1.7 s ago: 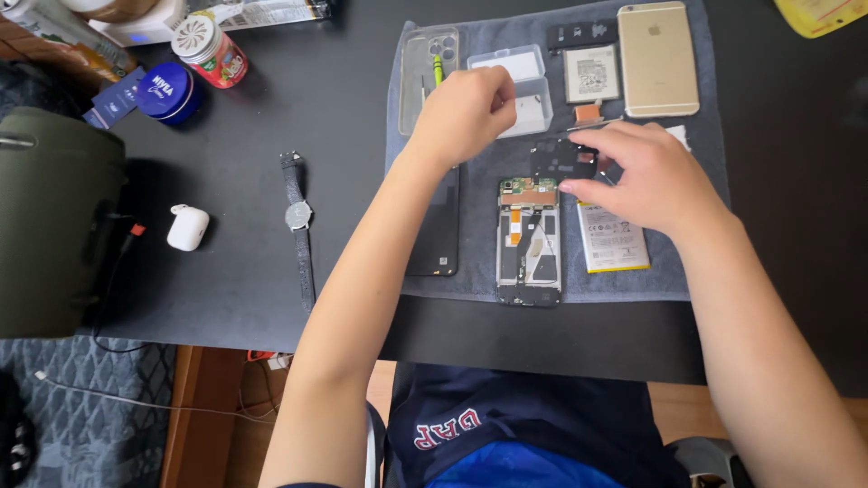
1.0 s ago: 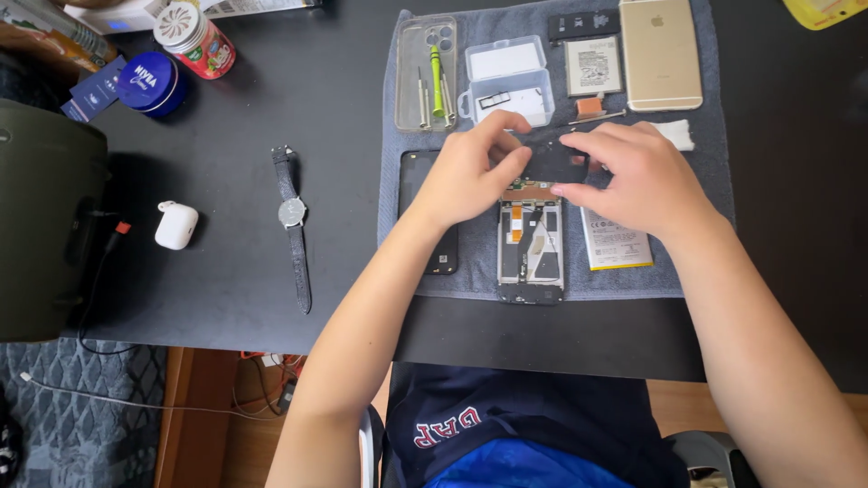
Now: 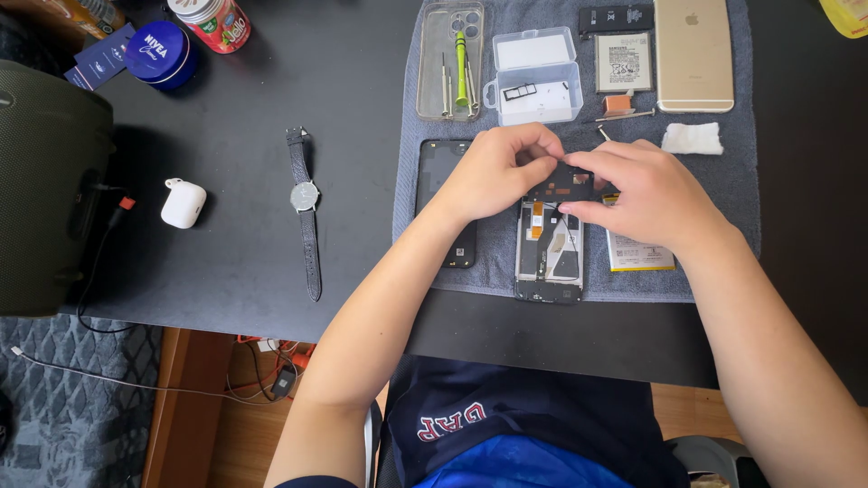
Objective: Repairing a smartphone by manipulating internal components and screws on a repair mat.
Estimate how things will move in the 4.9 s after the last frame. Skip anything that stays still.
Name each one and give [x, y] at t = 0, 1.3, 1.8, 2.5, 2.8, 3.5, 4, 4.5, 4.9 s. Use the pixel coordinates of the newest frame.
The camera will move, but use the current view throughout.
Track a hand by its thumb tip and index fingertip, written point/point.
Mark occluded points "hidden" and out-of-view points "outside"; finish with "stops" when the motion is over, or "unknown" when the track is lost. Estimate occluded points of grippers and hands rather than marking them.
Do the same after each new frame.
black plastic motherboard cover: [562, 183] [556, 193] [557, 192] [558, 196] [556, 198] [560, 196] [558, 188] [568, 178] [577, 151]
left hand: [548, 163]/[560, 165] [545, 175]/[547, 182] [547, 181]/[547, 182] [545, 171]/[529, 182] [532, 169]/[522, 185] [526, 154]/[528, 182] [525, 120]/[520, 135] [529, 82]/[526, 94] [536, 149]/[545, 127]
right hand: [570, 212]/[566, 164] [568, 214]/[563, 176] [568, 213]/[565, 175] [566, 216]/[565, 177] [566, 218]/[560, 176] [559, 217]/[562, 176] [565, 213]/[564, 174] [574, 200]/[580, 162] [572, 184]/[586, 142]

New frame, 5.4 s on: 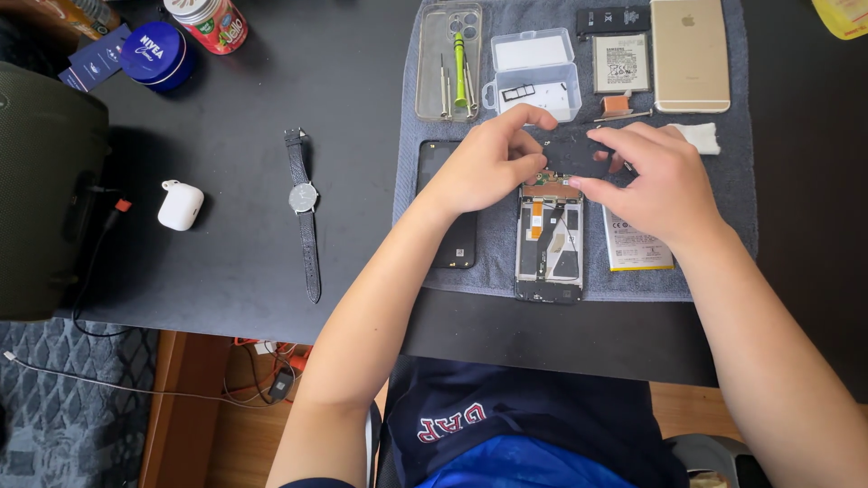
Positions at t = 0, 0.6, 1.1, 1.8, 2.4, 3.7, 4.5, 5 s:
black plastic motherboard cover: [572, 152] [577, 152] [582, 150] [585, 145] [588, 147] [609, 128] [574, 101] [538, 93]
left hand: [538, 161]/[551, 134] [552, 174]/[540, 151] [547, 166]/[548, 169] [551, 162]/[550, 158] [542, 167]/[550, 167] [510, 124]/[519, 122] [513, 164]/[511, 173] [515, 165]/[513, 173]
right hand: [576, 182]/[589, 143] [578, 181]/[591, 142] [578, 176]/[592, 138] [581, 171]/[595, 137] [580, 172]/[598, 137] [607, 153]/[627, 117] [599, 76]/[596, 74] [571, 82]/[563, 79]

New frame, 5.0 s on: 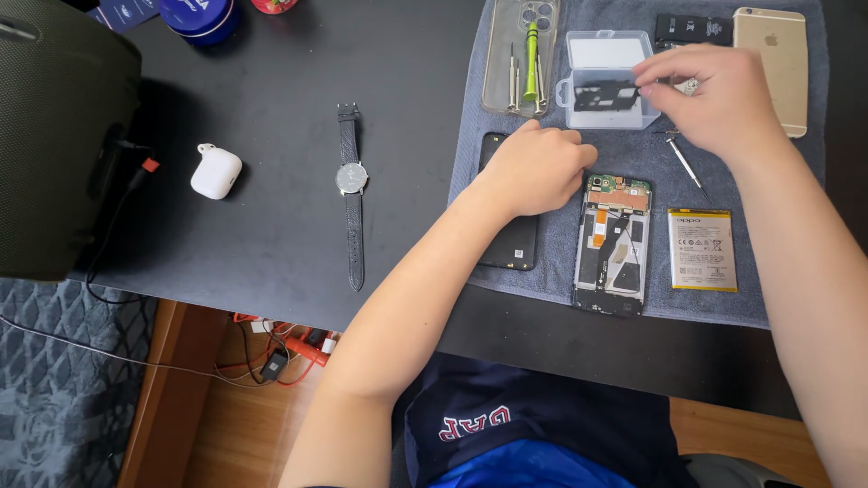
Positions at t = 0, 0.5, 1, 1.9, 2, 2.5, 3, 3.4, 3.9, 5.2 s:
left hand: [573, 166]/[569, 175] [597, 177]/[584, 179] [597, 197]/[575, 195] [589, 185]/[581, 204] [584, 185]/[581, 203] [586, 149]/[581, 160] [563, 146]/[550, 163] [618, 186]/[601, 186] [645, 209]/[593, 196] [574, 128]/[580, 141]
right hand: [645, 87]/[638, 83] [660, 177]/[654, 163] [640, 225]/[637, 192] [637, 231]/[639, 192] [637, 230]/[639, 192] [639, 231]/[637, 191] [640, 230]/[637, 191] [638, 227]/[637, 189] stops

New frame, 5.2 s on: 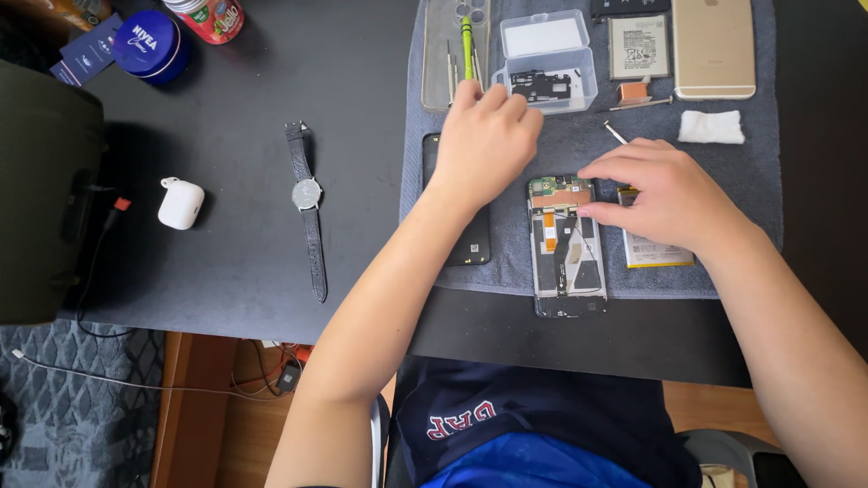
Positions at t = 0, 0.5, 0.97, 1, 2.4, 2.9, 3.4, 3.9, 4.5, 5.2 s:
left hand: [507, 123]/[514, 135] [534, 150]/[528, 160] [547, 206]/[561, 201] [545, 208]/[578, 201] [545, 224]/[568, 202] [552, 220]/[567, 208] [558, 207]/[569, 209] [558, 208]/[574, 209] [552, 214]/[572, 211] [556, 217]/[574, 202]

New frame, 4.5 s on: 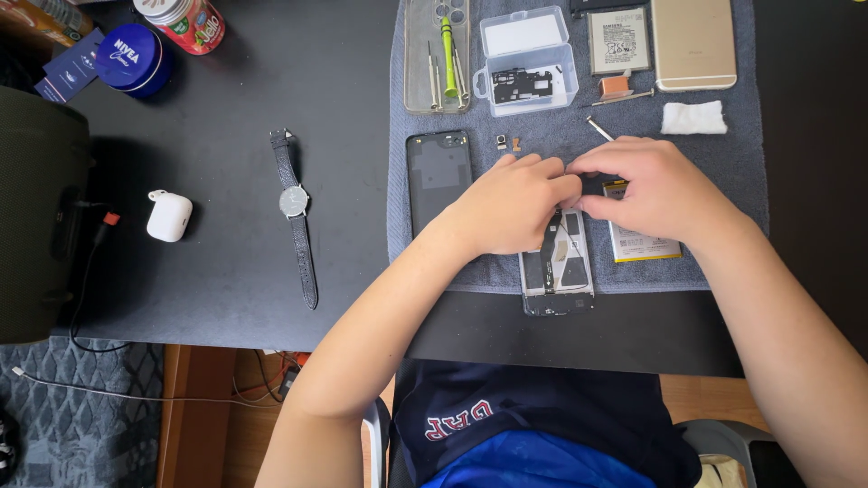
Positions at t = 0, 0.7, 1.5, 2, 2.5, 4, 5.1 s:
green motherboard with copper shield: hidden hidden [547, 193] [547, 194] [556, 193] [560, 193] [556, 81]
left hand: [540, 212]/[560, 208] [545, 215]/[562, 199] [533, 215]/[530, 183] [531, 213]/[530, 182] [534, 203]/[530, 186] [525, 199]/[526, 191] [500, 185]/[492, 181]
right hand: [581, 206]/[567, 182] [586, 206]/[567, 179] [572, 210]/[561, 178] [574, 207]/[568, 182] [574, 206]/[572, 188] [571, 204]/[567, 186] [583, 83]/[581, 83]

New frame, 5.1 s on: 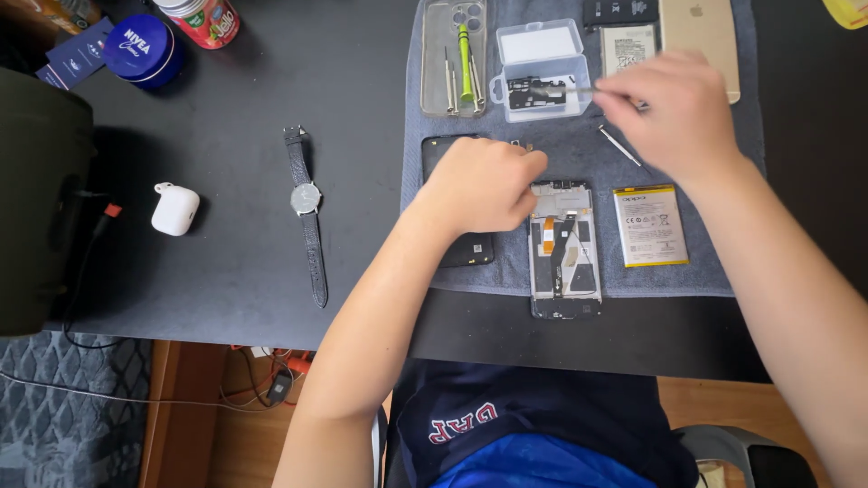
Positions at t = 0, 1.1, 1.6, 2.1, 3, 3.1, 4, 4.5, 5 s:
opened smartphone chassis: [564, 249] [564, 250] [564, 250] [574, 243] [580, 246] [579, 245] [551, 220] [558, 222] [558, 223]
green motherboard with copper shield: [575, 89] [544, 95] stops
white battery with yellow edges: [650, 225] [650, 225] [650, 225] [650, 225] [677, 233] [676, 229] [659, 221] stops
small silver screwdriver: [620, 145] [620, 145] [620, 145] [620, 145] [620, 145] [620, 145] [657, 129] [640, 159] [634, 162]
left hand: [518, 188]/[510, 184] [507, 201]/[522, 198] [516, 207]/[522, 200] [518, 224]/[523, 195] [556, 284]/[587, 203] [555, 283]/[583, 203] [540, 259]/[534, 186] [560, 260]/[558, 191] [561, 260]/[556, 191]
right hand: [600, 93]/[599, 93] [625, 131]/[625, 134] [631, 169]/[633, 159] [622, 195]/[625, 172] [643, 198]/[628, 172] [640, 179]/[636, 153] [644, 154]/[653, 157] [629, 173]/[623, 184] [625, 175]/[642, 190]

